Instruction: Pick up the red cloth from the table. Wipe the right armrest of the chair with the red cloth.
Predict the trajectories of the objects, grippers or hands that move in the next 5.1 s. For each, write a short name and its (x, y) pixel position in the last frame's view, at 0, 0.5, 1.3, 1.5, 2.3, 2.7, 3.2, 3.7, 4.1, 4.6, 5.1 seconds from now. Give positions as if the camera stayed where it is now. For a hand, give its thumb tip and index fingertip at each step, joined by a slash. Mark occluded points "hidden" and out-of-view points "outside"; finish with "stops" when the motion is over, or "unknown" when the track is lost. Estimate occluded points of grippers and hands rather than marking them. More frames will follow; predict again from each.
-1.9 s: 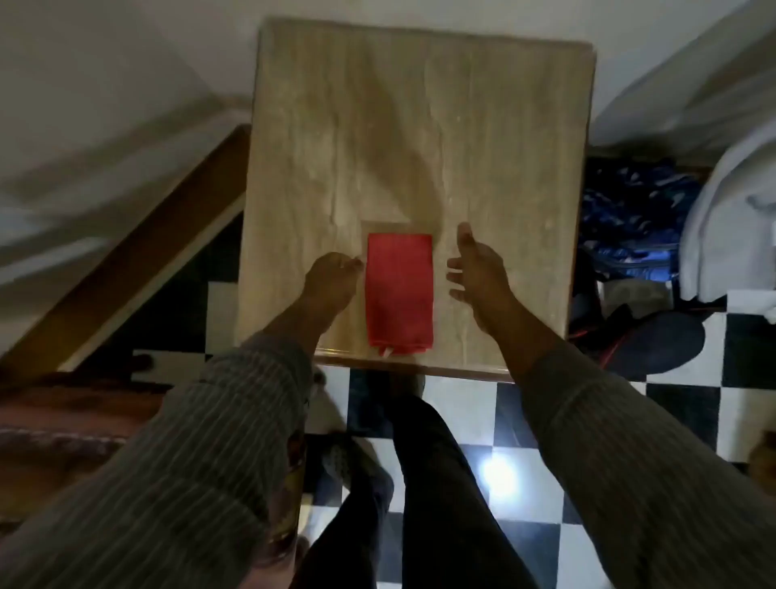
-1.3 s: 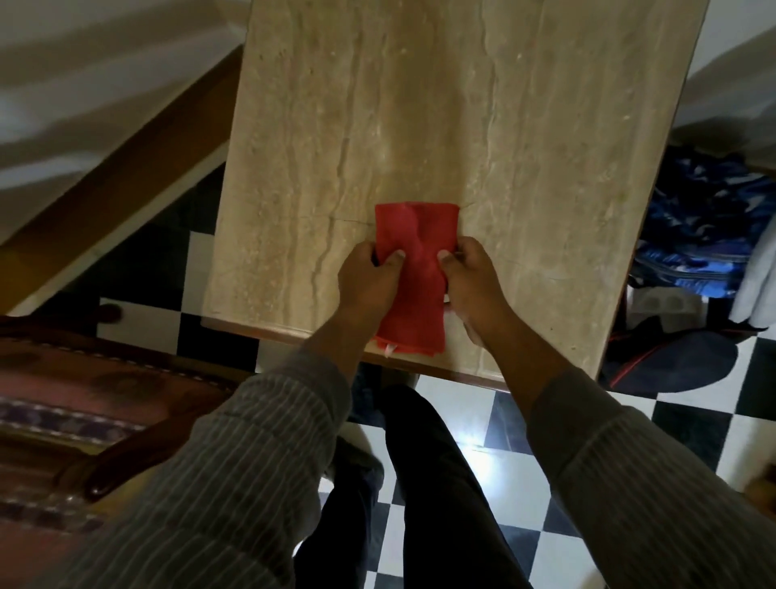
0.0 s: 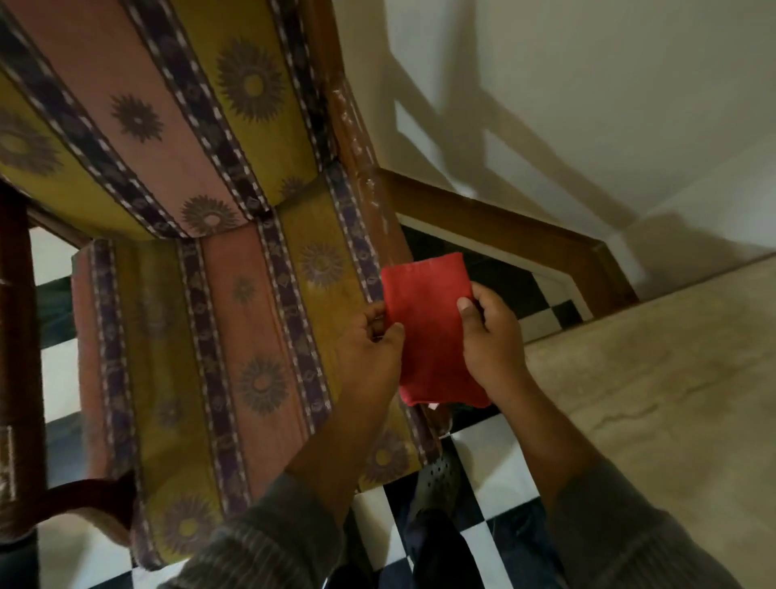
folded red cloth: (432, 330) (426, 338) (404, 307) (406, 313) (386, 242) (387, 245) (378, 220) (359, 177) (357, 167) (354, 141) (341, 135)
left hand: (395, 320)/(391, 302) (378, 321)/(372, 309) (379, 338)/(348, 305) (378, 342)/(347, 308) (382, 343)/(354, 307) (376, 297)/(346, 264) (366, 260)/(331, 226) stops
right hand: (464, 292)/(454, 285) (400, 330)/(415, 291) (382, 296)/(390, 247) (378, 308)/(386, 258) (352, 225)/(350, 179) (359, 236)/(358, 186) (355, 211)/(358, 152) (339, 156)/(339, 106) (333, 147)/(322, 102) (321, 109)/(326, 69) (318, 102)/(330, 76)

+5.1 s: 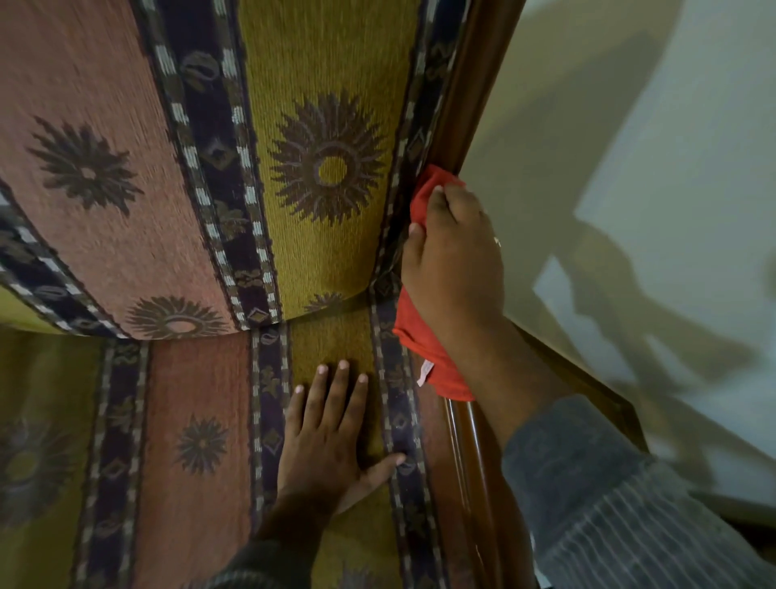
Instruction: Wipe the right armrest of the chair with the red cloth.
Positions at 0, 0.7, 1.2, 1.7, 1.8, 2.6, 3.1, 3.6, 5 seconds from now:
folded red cloth: (439, 284) (441, 281) (454, 313) (468, 400) (477, 447) (494, 538) (511, 588) outside outside
left hand: (402, 456)/(359, 377) (402, 456)/(359, 378) (400, 455)/(358, 377) (400, 452)/(359, 378) (401, 451)/(359, 379) (415, 567)/(364, 472) (417, 569)/(366, 473) (407, 561)/(364, 471) outside
right hand: (418, 226)/(443, 191) (412, 240)/(444, 192) (404, 278)/(429, 213) (422, 361)/(446, 291) (425, 402)/(445, 328) (448, 502)/(458, 408) (464, 516)/(500, 433) (430, 573)/(483, 475) outside

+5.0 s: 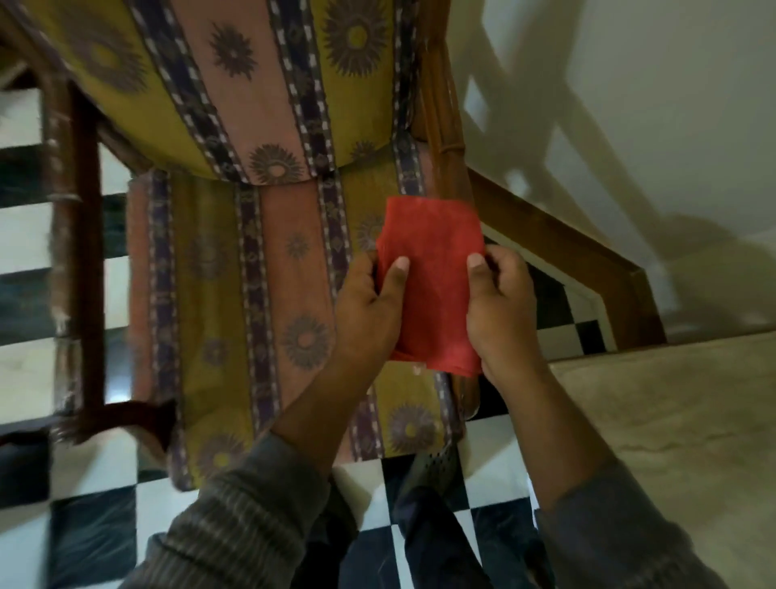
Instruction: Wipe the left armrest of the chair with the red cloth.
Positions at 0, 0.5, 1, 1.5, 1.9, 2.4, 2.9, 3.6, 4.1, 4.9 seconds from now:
folded red cloth: (432, 285) (125, 360) (47, 379) (50, 374) (62, 372) (62, 374) (73, 299) (68, 264) (72, 248) (95, 168)
left hand: (400, 256)/(400, 269) (75, 340)/(80, 342) (5, 364)/(13, 369) (95, 364)/(83, 321) (103, 355)/(76, 310) (113, 358)/(86, 311) (102, 271)/(80, 228) (84, 232)/(66, 191) (88, 211)/(72, 165) (97, 130)/(47, 77)
right hand: (478, 248)/(472, 243) (165, 314)/(174, 303) (69, 340)/(93, 326) (162, 350)/(181, 332) (189, 367)/(207, 332) (173, 367)/(204, 329) (176, 359)/(198, 311) (167, 328)/(190, 287) (170, 303)/(192, 259) (160, 258)/(186, 231)

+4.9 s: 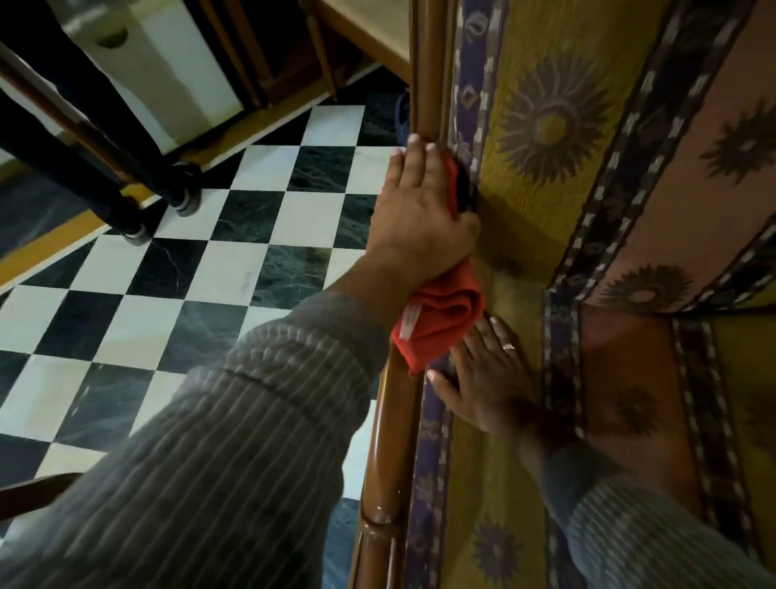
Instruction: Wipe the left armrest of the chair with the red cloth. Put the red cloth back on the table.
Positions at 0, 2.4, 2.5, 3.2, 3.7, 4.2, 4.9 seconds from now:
folded red cloth: (433, 257) hidden (384, 582) outside hidden hidden outside
right hand: (432, 371)/(460, 337) (449, 455)/(482, 422) (468, 470)/(466, 464) outside unknown

